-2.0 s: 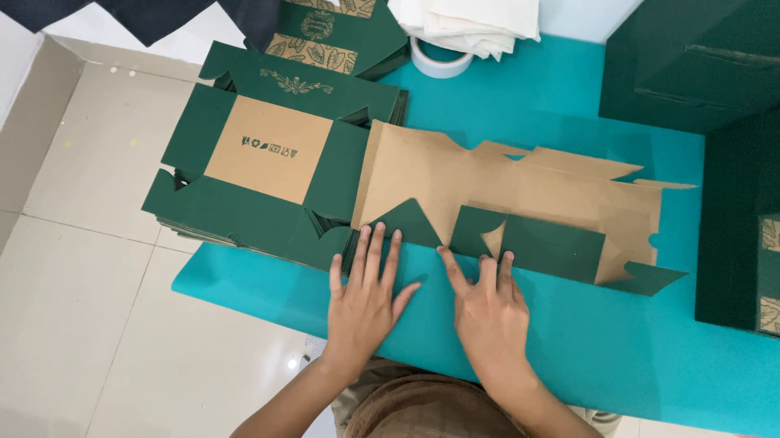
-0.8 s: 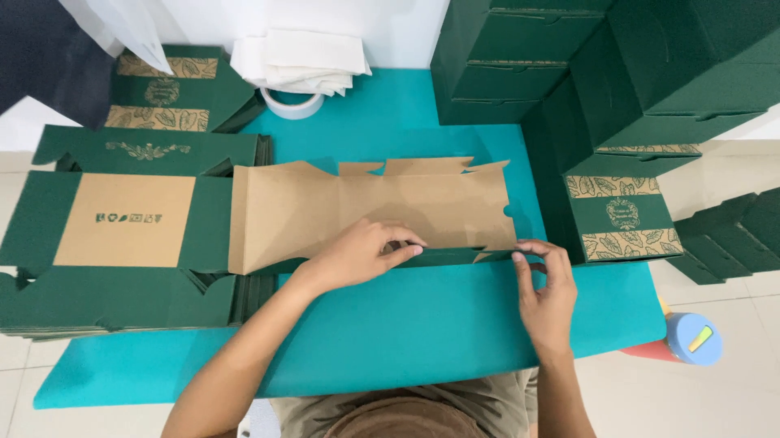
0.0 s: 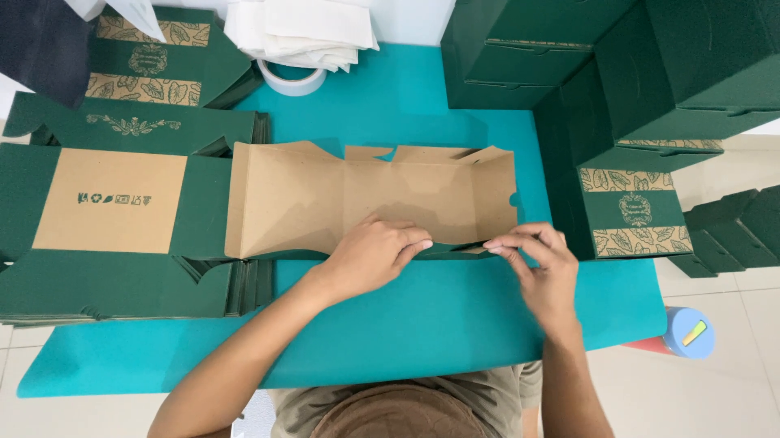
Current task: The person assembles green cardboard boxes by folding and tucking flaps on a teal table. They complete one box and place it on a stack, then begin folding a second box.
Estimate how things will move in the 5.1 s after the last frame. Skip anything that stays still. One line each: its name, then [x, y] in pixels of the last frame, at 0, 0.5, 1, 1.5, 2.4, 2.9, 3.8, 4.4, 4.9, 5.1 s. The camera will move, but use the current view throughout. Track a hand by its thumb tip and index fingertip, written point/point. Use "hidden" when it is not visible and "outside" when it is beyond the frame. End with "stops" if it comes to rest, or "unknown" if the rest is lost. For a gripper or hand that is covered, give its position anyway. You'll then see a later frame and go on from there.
green cardboard box with leaf pattern: [380, 201] [377, 203] [378, 202] [384, 204] [386, 206] [397, 207] [426, 214] [442, 215] [419, 220] [391, 221]
left hand: [425, 243]/[432, 244] [424, 245]/[435, 240] [427, 242]/[438, 241] [398, 230]/[392, 229] [359, 282]/[371, 278] [405, 279]/[405, 273] [414, 279]/[431, 266] [422, 308]/[431, 288] [386, 295]/[378, 254] [355, 259]/[347, 222]
right hand: [494, 246]/[491, 244] [473, 249]/[475, 239] [455, 264]/[455, 224] [458, 252]/[461, 260] [470, 258]/[464, 253] [451, 271]/[453, 270] [439, 279]/[448, 278] [489, 240]/[487, 225] [505, 228]/[475, 215] [463, 296]/[438, 269]

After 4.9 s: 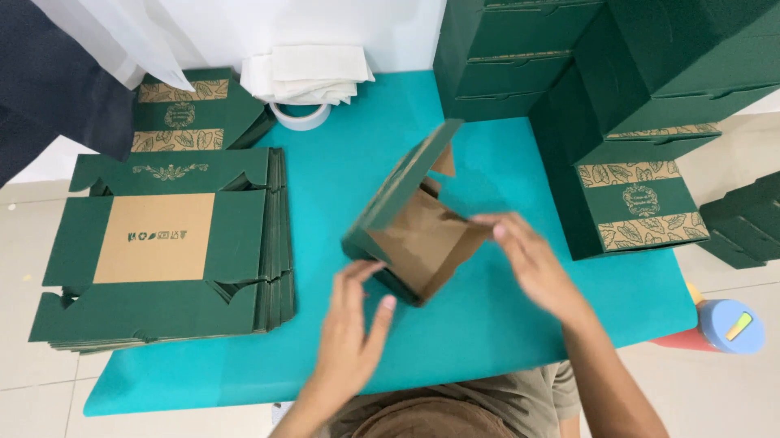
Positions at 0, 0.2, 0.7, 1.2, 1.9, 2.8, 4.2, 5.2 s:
green cardboard box with leaf pattern: [417, 229] [391, 232] [391, 220] [392, 208] [392, 209] [405, 212] [390, 220] [389, 222]
left hand: [389, 299]/[382, 264] [360, 269]/[352, 237] [454, 302]/[400, 275] [419, 265]/[412, 273] [378, 283]/[384, 269] [384, 274]/[386, 279] [329, 290]/[344, 285] [373, 284]/[369, 287]
right hand: [499, 229]/[473, 220] [465, 297]/[442, 274] [446, 305]/[425, 276] [450, 280]/[422, 266] [435, 268]/[431, 250] [439, 253]/[459, 269] [424, 267]/[430, 262] [423, 279]/[428, 278]

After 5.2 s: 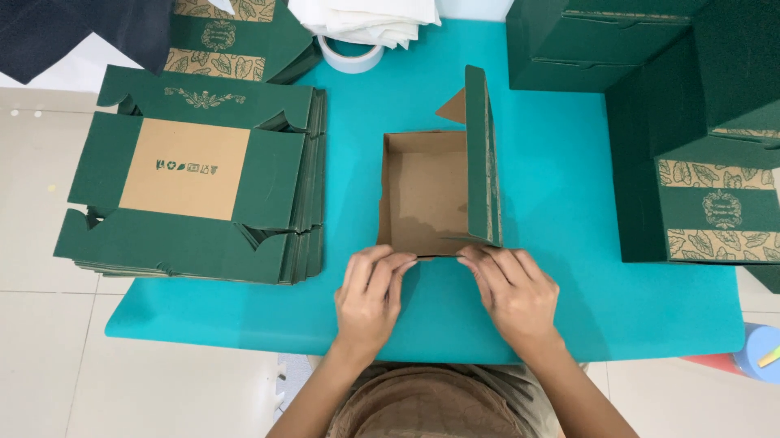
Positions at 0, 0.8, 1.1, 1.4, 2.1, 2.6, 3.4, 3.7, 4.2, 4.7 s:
green cardboard box with leaf pattern: [439, 192] [463, 213] [470, 222] [477, 227] stops
left hand: [411, 257]/[407, 259] [411, 274]/[408, 250] [417, 263]/[388, 211] [419, 266]/[377, 202] [389, 235]/[416, 203] [395, 252]/[414, 208] [401, 261]/[420, 212] [398, 263]/[415, 215] [441, 295]/[435, 232] [434, 283]/[433, 234]
right hand: [464, 259]/[470, 260] [500, 246]/[511, 237] [520, 239]/[544, 220] [521, 239]/[578, 184] [571, 243]/[539, 220] [547, 254]/[543, 234] [536, 262]/[533, 243] [540, 263]/[533, 242] [533, 284]/[524, 243] [532, 284]/[515, 255]

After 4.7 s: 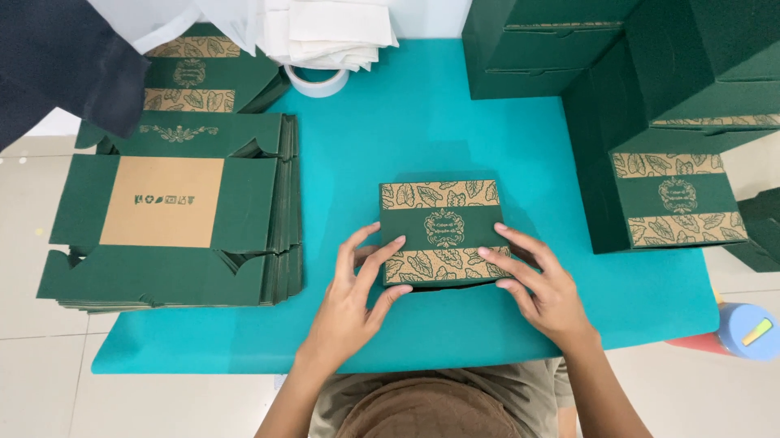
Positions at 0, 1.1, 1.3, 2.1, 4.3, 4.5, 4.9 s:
green cardboard box with leaf pattern: [444, 232] [440, 235] [439, 236] [438, 225] [555, 238] [728, 240] outside
left hand: [407, 288]/[401, 241] [394, 293]/[395, 278] [392, 287]/[395, 283] [434, 227]/[435, 174] [468, 261]/[456, 248] [597, 327]/[599, 258] [690, 306]/[693, 236]
right hand: [502, 281]/[484, 255] [489, 290]/[483, 259] [484, 285]/[480, 260] [442, 221]/[443, 173] [679, 324]/[704, 275] outside outside

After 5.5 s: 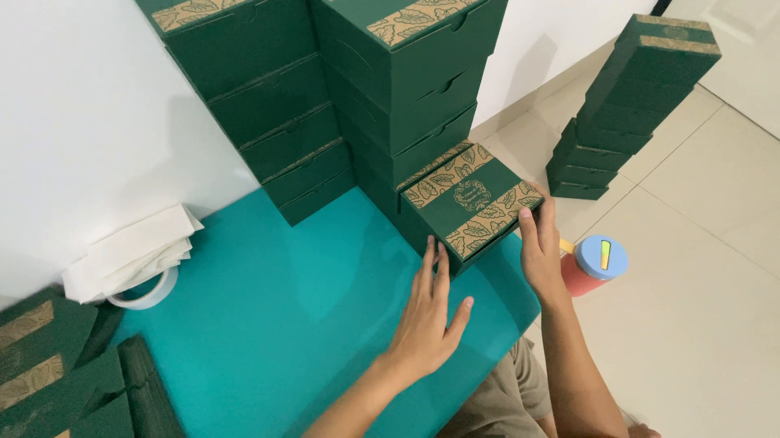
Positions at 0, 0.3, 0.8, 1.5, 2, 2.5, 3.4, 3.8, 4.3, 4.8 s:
green cardboard box with leaf pattern: [469, 204] [472, 203] [469, 201] [472, 199] [432, 223] stops
flat green and tan cardboard box blank: [61, 420] [61, 420] [61, 420] [61, 420] [61, 420] outside outside outside outside outside
left hand: [472, 297]/[447, 247] [475, 297]/[449, 247] [480, 310]/[445, 262] [472, 318]/[447, 268] outside outside outside outside outside outside
right hand: [527, 209]/[527, 183] [527, 208]/[527, 183] [531, 212]/[543, 205] [535, 208]/[537, 186] [434, 321]/[441, 290] outside/[304, 401] outside/[306, 398] outside/[305, 398] outside/[300, 402] outside/[293, 410]

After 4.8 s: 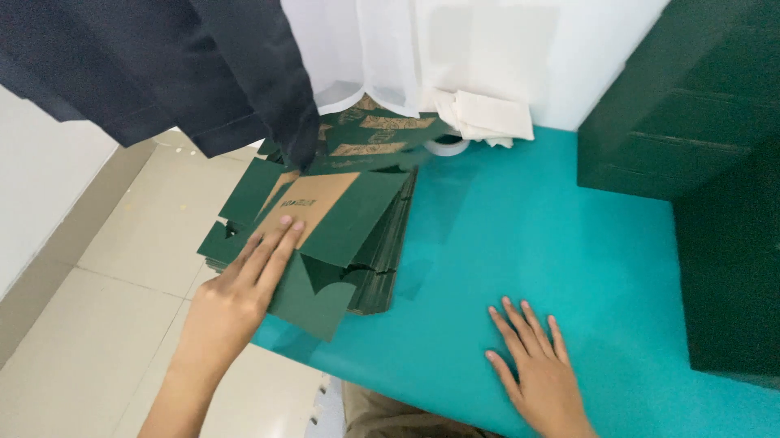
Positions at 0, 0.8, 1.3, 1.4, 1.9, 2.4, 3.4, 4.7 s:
flat green and tan cardboard box blank: [317, 195] [401, 207] [488, 294] [492, 293] [495, 296] [496, 307] stops
left hand: [245, 264]/[296, 225] [361, 336]/[339, 317] [445, 402]/[417, 352] [405, 396]/[352, 356] [469, 414]/[490, 381] [472, 384]/[471, 371] [469, 363]/[462, 343] outside/[488, 390]
right hand: [486, 354]/[490, 308] [573, 362]/[584, 300] [581, 379]/[589, 337] [583, 389]/[590, 347] [531, 421]/[511, 380] [530, 401]/[527, 388] [529, 387]/[518, 351] [498, 431]/[493, 397]

